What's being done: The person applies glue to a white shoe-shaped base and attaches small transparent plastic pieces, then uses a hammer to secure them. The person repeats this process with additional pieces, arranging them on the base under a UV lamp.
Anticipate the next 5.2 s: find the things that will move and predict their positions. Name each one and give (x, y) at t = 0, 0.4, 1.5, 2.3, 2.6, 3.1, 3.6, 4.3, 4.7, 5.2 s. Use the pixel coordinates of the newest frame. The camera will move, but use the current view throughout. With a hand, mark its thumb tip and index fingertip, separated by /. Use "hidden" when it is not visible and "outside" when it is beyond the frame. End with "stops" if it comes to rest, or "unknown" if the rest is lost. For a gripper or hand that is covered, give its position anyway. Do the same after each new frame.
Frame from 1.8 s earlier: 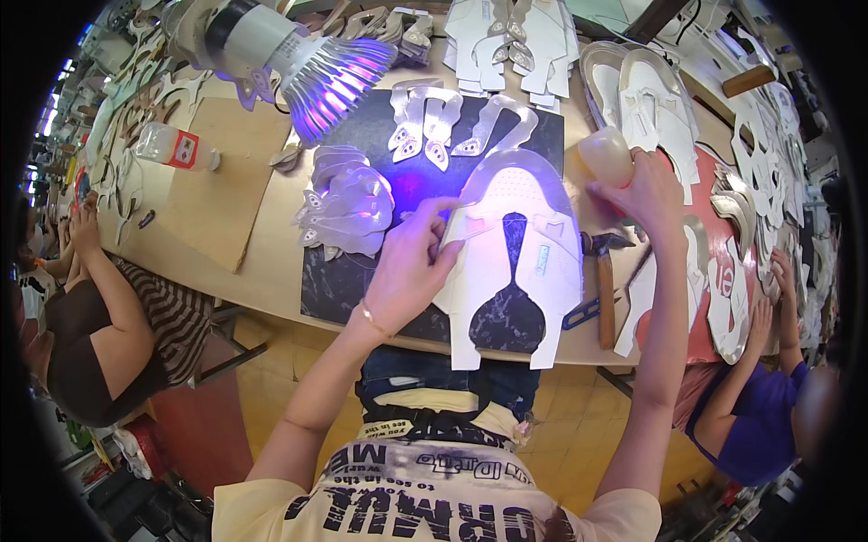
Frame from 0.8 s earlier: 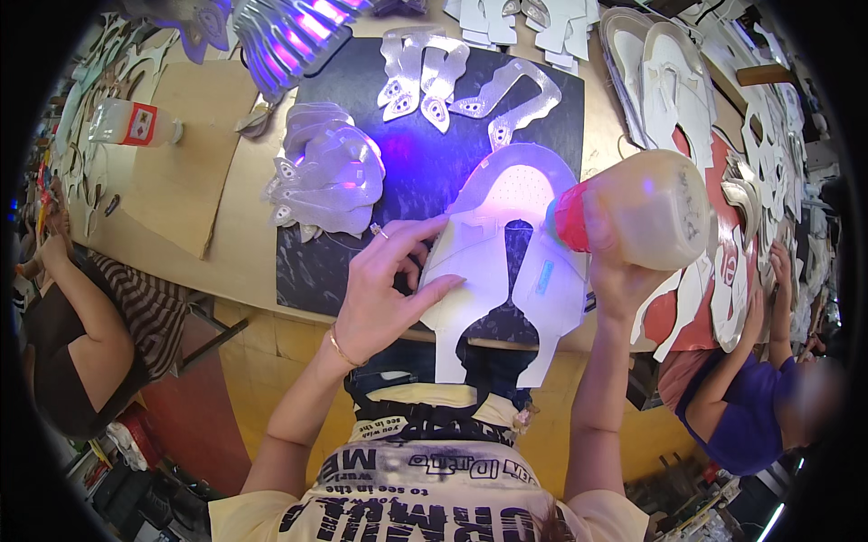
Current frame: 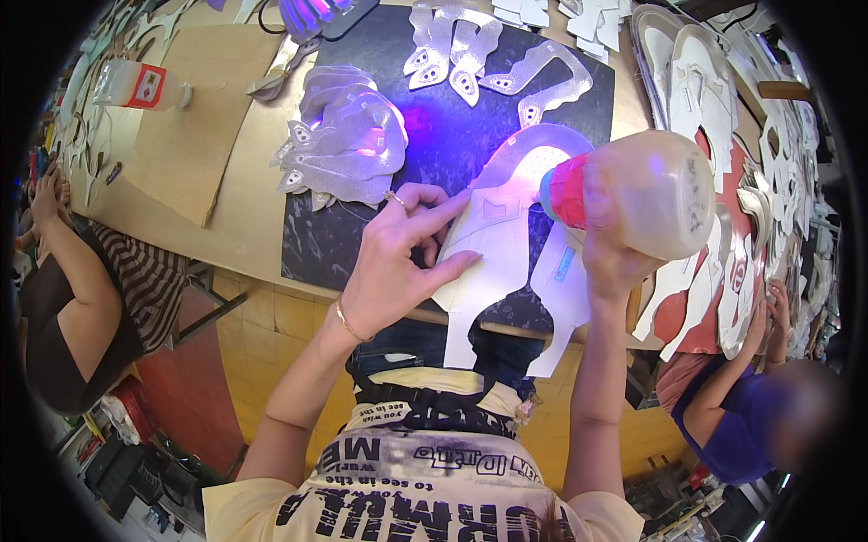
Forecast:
glue squeeze bottle with red label and green cap: (632, 195) (653, 206) (621, 262) (633, 198) (612, 194) (627, 203) (671, 204) (672, 213) (675, 217) (675, 223)
white shoe-shaped base with silver toe rim: (532, 234) (531, 237) (532, 239) (532, 239) (526, 238) (524, 238) (536, 230) (535, 252) stops
clear, red and yellow snack bag: hidden hidden hidden (66, 195) (66, 195) (66, 195) (66, 195) (244, 167) (244, 248) (266, 289)
left hand: (469, 258)/(467, 197) (469, 259)/(462, 207) (472, 277)/(461, 245) (466, 276)/(458, 243) (467, 276)/(457, 244) (485, 276)/(470, 244) (489, 272)/(483, 242) (191, 219)/(177, 214) (310, 302)/(311, 295) (322, 333)/(325, 334)
right hand: (562, 184)/(629, 150) (656, 189)/(679, 180) (553, 263)/(572, 224) (576, 189)/(614, 167) (537, 190)/(576, 161) (608, 210)/(645, 182) (666, 209)/(677, 189) (668, 215)/(673, 194) (667, 219)/(669, 197) (666, 225)/(664, 202)

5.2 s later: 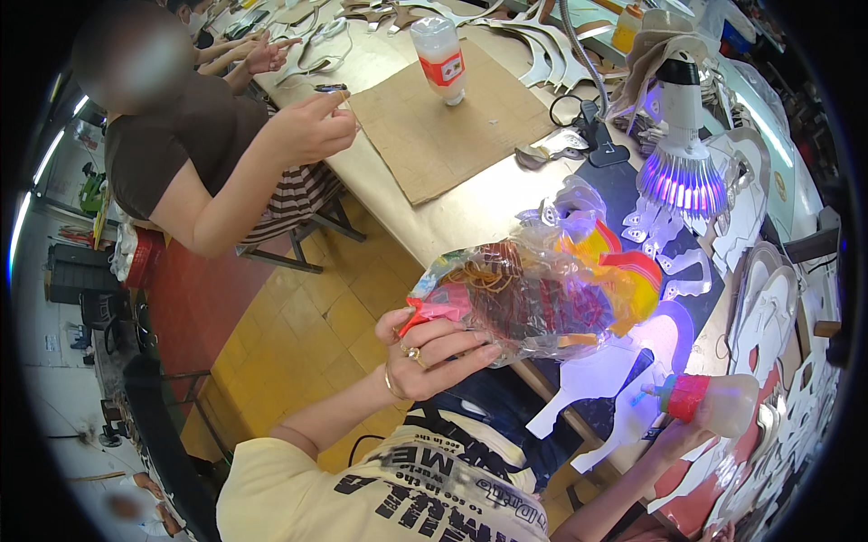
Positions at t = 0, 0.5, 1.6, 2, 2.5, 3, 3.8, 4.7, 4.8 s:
glue squeeze bottle with red label and green cap: (711, 402) (669, 426) (703, 475) (687, 500) (652, 502) (668, 481) (701, 429) (675, 421) (673, 421)
clear, red and yellow snack bag: (536, 295) (532, 287) (664, 285) (792, 129) (780, 156) (787, 180) hidden hidden hidden
left hand: (473, 348)/(496, 349) (469, 343)/(488, 342) (753, 243)/(751, 202) unknown
right hand: (706, 399)/(710, 387) (634, 456)/(667, 366) (661, 494)/(720, 436) (665, 507)/(705, 468) (677, 496)/(687, 485) unknown

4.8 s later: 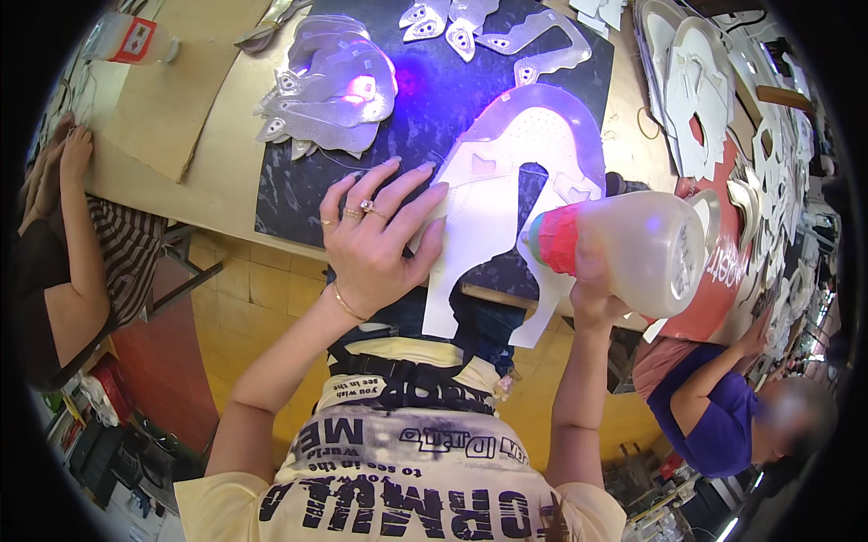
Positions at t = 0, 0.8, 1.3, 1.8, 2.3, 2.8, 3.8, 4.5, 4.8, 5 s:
glue squeeze bottle with red label and green cap: (621, 247) (613, 247) (675, 242) (625, 199) (620, 225) (622, 201) (607, 151) (694, 245) (723, 294) (686, 209)
white shoe-shaped base with silver toe rim: (522, 199) (522, 194) (526, 176) (520, 172) (520, 176) (522, 177) (502, 173) (518, 184) (561, 131) (536, 143)
left hand: (430, 218)/(436, 188) (431, 210)/(426, 170) (441, 153)/(436, 140) (437, 145)/(426, 136) (441, 146)/(432, 136) (444, 147)/(434, 133) (447, 149)/(436, 135) (569, 149)/(578, 133) (505, 111)/(489, 93) (465, 173)/(449, 147)
right hand: (566, 236)/(599, 202) (569, 242)/(604, 193) (662, 243)/(679, 210) (551, 190)/(584, 164) (583, 223)/(607, 194) (586, 195)/(614, 170) (541, 142)/(595, 118) (698, 247)/(705, 222) (720, 295)/(717, 248) (664, 196)/(697, 182)

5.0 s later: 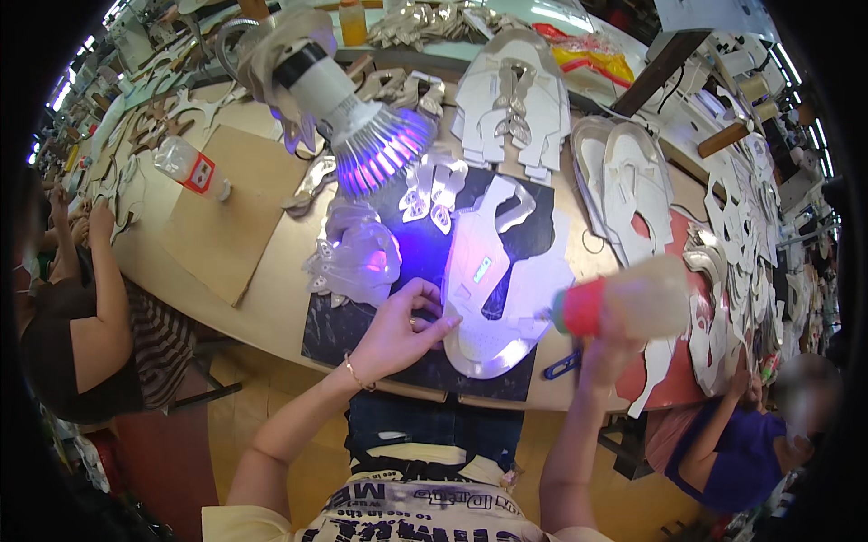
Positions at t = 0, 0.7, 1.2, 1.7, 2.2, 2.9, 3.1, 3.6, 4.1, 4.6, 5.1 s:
glue squeeze bottle with red label and green cap: (624, 302) (560, 266) (542, 293) (582, 255) (564, 273) (546, 310) (545, 315) (637, 323) (664, 345) (637, 326) (611, 227)
white shoe-shaped base with silver toe rim: (502, 287) (495, 297) (490, 297) (502, 305) (497, 309) (494, 306) (493, 307) (502, 312) (464, 322) (488, 331) (488, 331)
left hand: (453, 317)/(441, 299) (442, 323)/(439, 295) (443, 327)/(437, 293) (449, 338)/(447, 293) (449, 340)/(446, 294) (449, 340)/(447, 294) (448, 340)/(449, 294) (441, 343)/(452, 298) (509, 272)/(538, 261) (383, 361)/(413, 343) (402, 338)/(410, 308)
right hand: (600, 301)/(632, 277) (511, 268)/(543, 246) (480, 304)/(508, 280) (541, 254)/(579, 232) (515, 272)/(554, 247) (490, 311)/(511, 280) (480, 326)/(493, 302) (633, 334)/(633, 297) (679, 348)/(661, 319) (657, 307)/(642, 294) (596, 223)/(631, 178)

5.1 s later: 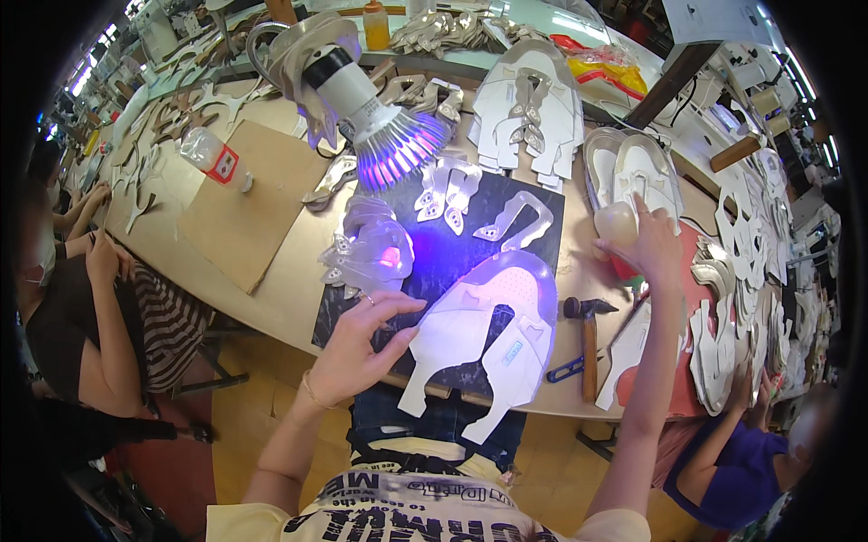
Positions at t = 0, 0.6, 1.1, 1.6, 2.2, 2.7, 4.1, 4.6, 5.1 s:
glue squeeze bottle with red label and green cap: (620, 237) (605, 248) stops
left hand: (410, 331)/(419, 303) (413, 330)/(419, 304) (419, 352)/(420, 321) (425, 348)/(424, 320) (363, 432)/(372, 437) outside (374, 299)/(371, 278) (366, 287)/(367, 277) (379, 286)/(381, 272)
right hand: (605, 232)/(641, 189) (542, 215)/(556, 204) (544, 205)/(550, 203) (548, 188)/(555, 178) (417, 263)/(421, 245) (405, 236)/(418, 233) (436, 281)/(425, 275) (440, 274)/(424, 253) (437, 269)/(426, 248)

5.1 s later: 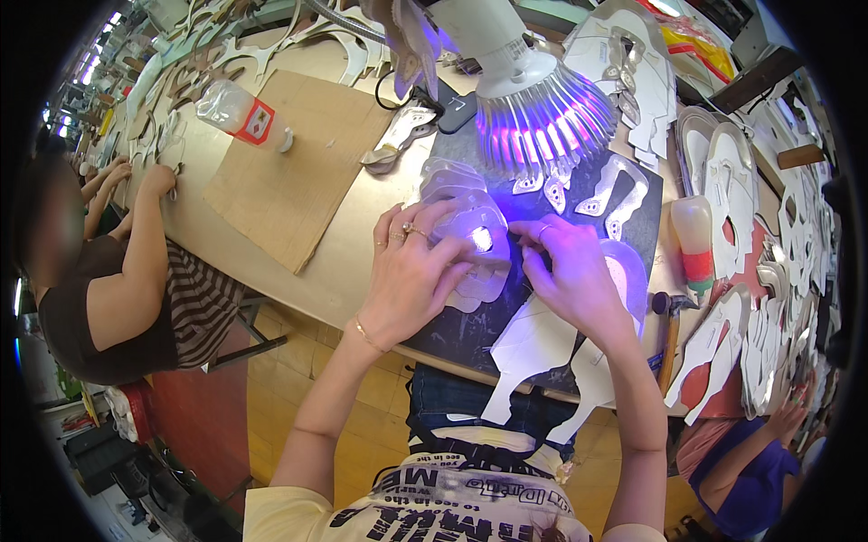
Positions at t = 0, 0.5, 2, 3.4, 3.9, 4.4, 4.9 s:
stack of silvery trim pieces: (465, 233) (448, 242) (452, 238) (445, 231) (440, 223) (451, 215) (445, 228)
single silvery trim piece: hidden hidden (464, 266) (570, 198) (663, 345) (646, 371) (637, 468)
left hand: (460, 268)/(464, 252) (422, 320)/(434, 315) (438, 284)/(446, 278) (426, 237)/(425, 210) (423, 237)/(419, 205) (470, 270)/(473, 241) (530, 291)/(534, 248)
right hand: (530, 251)/(516, 225) (488, 257)/(498, 206) (495, 286)/(501, 278) (595, 216)/(599, 199) (672, 360)/(677, 332) (659, 396)/(664, 372) (662, 467)/(661, 459)

